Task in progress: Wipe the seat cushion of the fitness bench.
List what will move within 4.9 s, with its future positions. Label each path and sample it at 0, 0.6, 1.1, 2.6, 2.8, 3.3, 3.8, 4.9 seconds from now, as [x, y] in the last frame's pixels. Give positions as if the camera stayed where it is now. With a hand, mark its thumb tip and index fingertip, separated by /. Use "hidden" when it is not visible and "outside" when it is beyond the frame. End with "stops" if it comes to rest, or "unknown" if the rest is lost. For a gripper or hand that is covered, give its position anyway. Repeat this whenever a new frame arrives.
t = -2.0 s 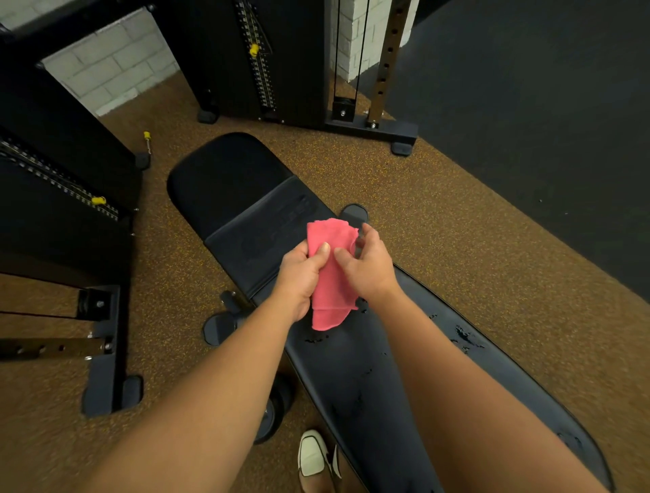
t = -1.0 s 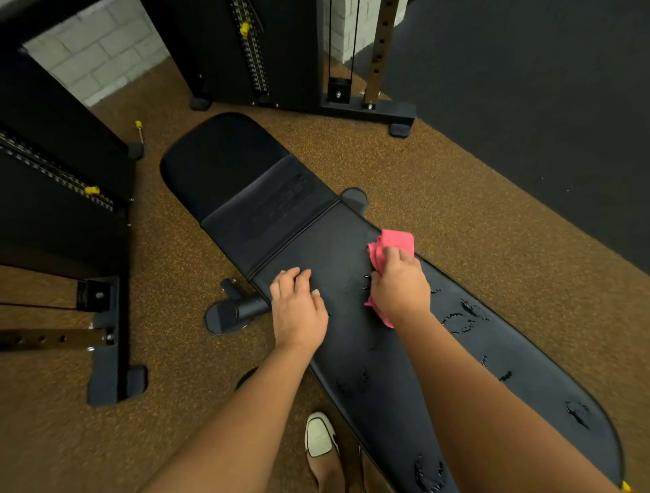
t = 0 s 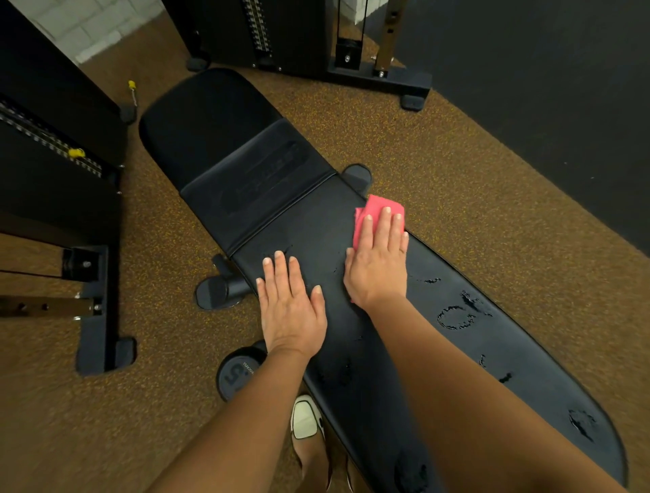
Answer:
pink cleaning cloth: [378, 223] [360, 226] [334, 241] [290, 238] [292, 236] [273, 233] [267, 236] [249, 269]
left hand: [315, 287]/[288, 261] [313, 286]/[287, 261] [312, 285]/[286, 261] [305, 298]/[279, 273] [305, 299]/[278, 275] [303, 307]/[275, 283] [305, 308]/[275, 285] [306, 317]/[270, 302]
right hand: [351, 251]/[369, 218] [345, 256]/[355, 232] [333, 276]/[332, 243] [299, 271]/[289, 242] [302, 262]/[293, 231] [282, 267]/[272, 232] [276, 272]/[260, 242] [272, 297]/[249, 278]

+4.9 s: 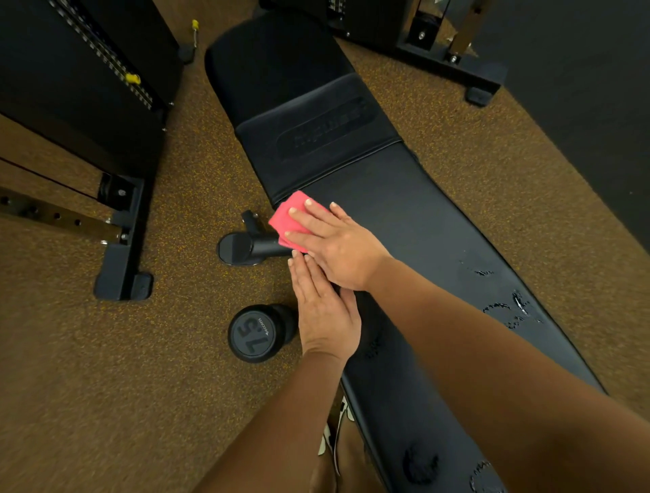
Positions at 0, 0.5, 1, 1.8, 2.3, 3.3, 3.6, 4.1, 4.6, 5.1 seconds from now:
pink cleaning cloth: [294, 220] [305, 228] [302, 230] [306, 238] [304, 251] [323, 262] [329, 265] [334, 272] [340, 298] [374, 304]
left hand: [342, 281]/[307, 258] [349, 294]/[313, 267] [348, 295]/[311, 270] [356, 313]/[312, 279] [366, 323]/[311, 283] [379, 341]/[315, 300] [382, 350]/[319, 304] [391, 363]/[318, 312] [396, 374]/[327, 320] [385, 364]/[335, 319]
right hand: [311, 253]/[291, 229] [325, 256]/[304, 232] [322, 259]/[301, 237] [317, 273]/[302, 245] [319, 289]/[301, 262] [334, 298]/[318, 265] [333, 302]/[321, 266] [339, 314]/[327, 277] [358, 337]/[338, 302] [390, 339]/[374, 303]

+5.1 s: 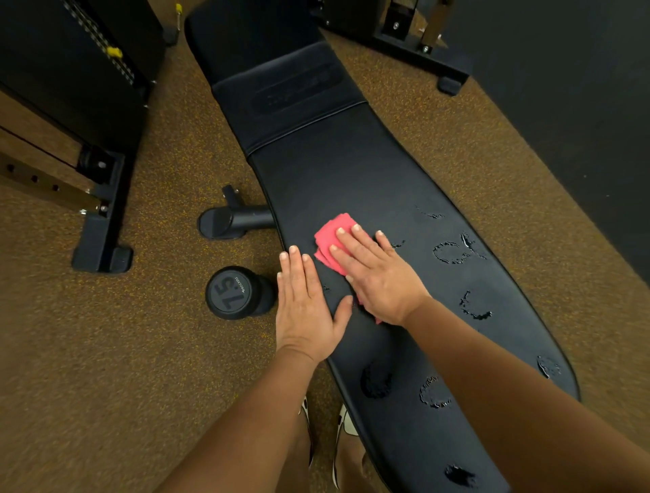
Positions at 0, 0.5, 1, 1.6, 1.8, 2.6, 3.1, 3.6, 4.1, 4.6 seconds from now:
pink cleaning cloth: [337, 242] [361, 243] [370, 244] [395, 234] [393, 249] [413, 219] [429, 215] [442, 192] [422, 200] [438, 234]
right hand: [351, 271]/[338, 243] [370, 273]/[362, 243] [378, 273]/[374, 242] [393, 267]/[392, 236] [399, 280]/[392, 250] [404, 251]/[404, 222] [424, 244]/[425, 214] [430, 216]/[441, 189] [416, 228]/[414, 200] [440, 266]/[438, 237]

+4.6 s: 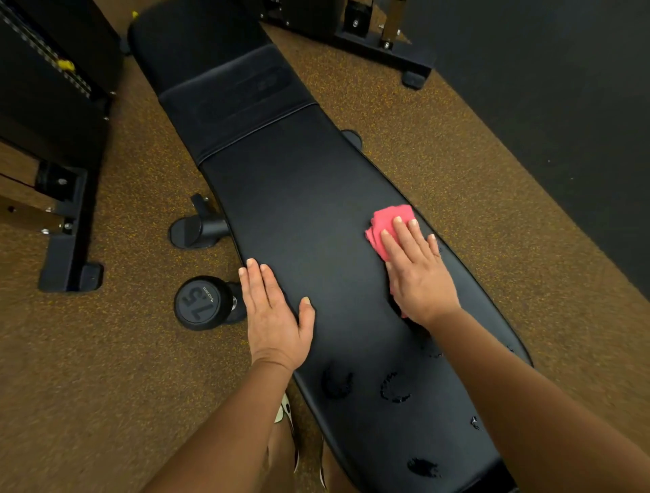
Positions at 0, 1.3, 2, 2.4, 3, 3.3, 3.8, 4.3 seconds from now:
pink cleaning cloth: [391, 231] [401, 267] [368, 277] [349, 287] [336, 294] [329, 307] [323, 306] [312, 305]
left hand: [304, 296]/[261, 267] [303, 296]/[261, 268] [303, 297]/[261, 267] [303, 297]/[261, 266] [303, 298]/[261, 267] [302, 298]/[262, 267] [290, 294]/[259, 265] [285, 297]/[259, 264]
right hand: [395, 263]/[392, 234] [395, 302]/[398, 269] [371, 310]/[369, 276] [353, 325]/[352, 290] [342, 328]/[341, 291] [330, 348]/[327, 310] [330, 346]/[322, 309] [321, 343]/[309, 307]

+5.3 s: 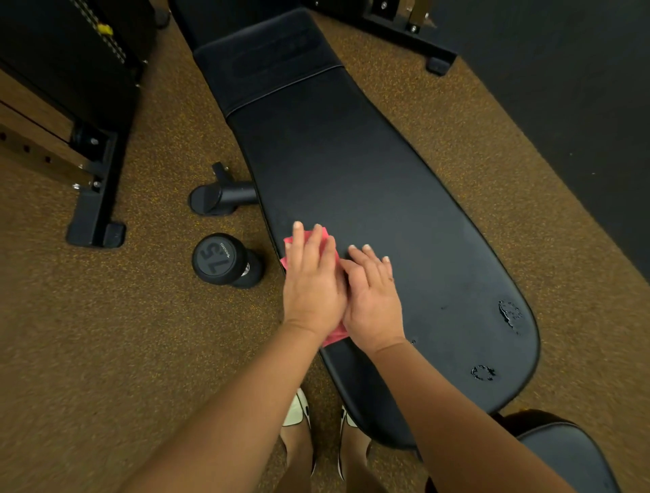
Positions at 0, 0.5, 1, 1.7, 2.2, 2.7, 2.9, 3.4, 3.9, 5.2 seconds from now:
pink cleaning cloth: [314, 284] [312, 282] [307, 276] [294, 250] [296, 257] [304, 272] [310, 279] [320, 298] [336, 320] [342, 334]
left hand: [337, 263]/[326, 238] [338, 278]/[323, 239] [330, 266]/[302, 231] [315, 239]/[290, 202] [305, 239]/[271, 218] [321, 261]/[293, 230] [329, 272]/[299, 242] [340, 293]/[311, 262] [351, 317]/[341, 276] [361, 332]/[353, 287]
right hand: [347, 281]/[344, 262] [368, 298]/[376, 277] [368, 298]/[378, 277] [367, 298]/[377, 276] [367, 299]/[378, 276] [367, 299]/[377, 276] [366, 299]/[377, 277] [366, 299]/[376, 278] [367, 300]/[376, 277] [373, 307]/[383, 279]

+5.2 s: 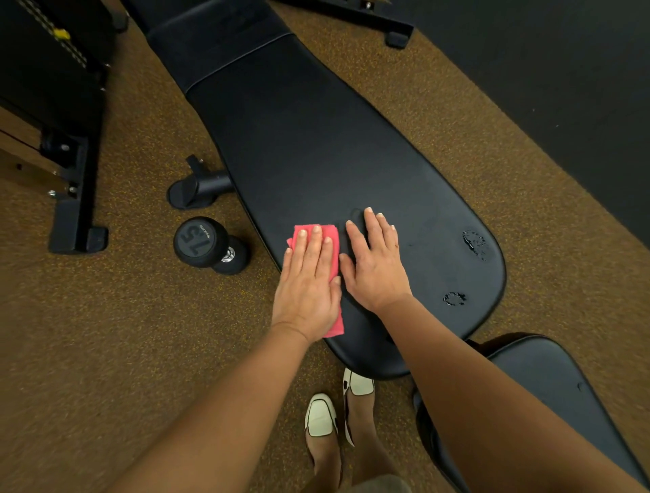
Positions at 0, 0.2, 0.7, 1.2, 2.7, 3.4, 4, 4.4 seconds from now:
pink cleaning cloth: [317, 280] [320, 286] [335, 289] [331, 292] [358, 303] [355, 245] [360, 220] [374, 233]
left hand: [334, 275]/[323, 235] [342, 285]/[328, 244] [354, 284]/[331, 245] [349, 286]/[335, 244] [338, 310]/[328, 277] [343, 331]/[335, 298] [343, 333]/[331, 298] [341, 340]/[333, 300]
right hand: [344, 251]/[353, 226] [349, 250]/[356, 226] [363, 260]/[364, 228] [372, 260]/[365, 224] [342, 307]/[348, 271] [357, 274]/[351, 239] [360, 245]/[357, 207] [373, 263]/[364, 228]

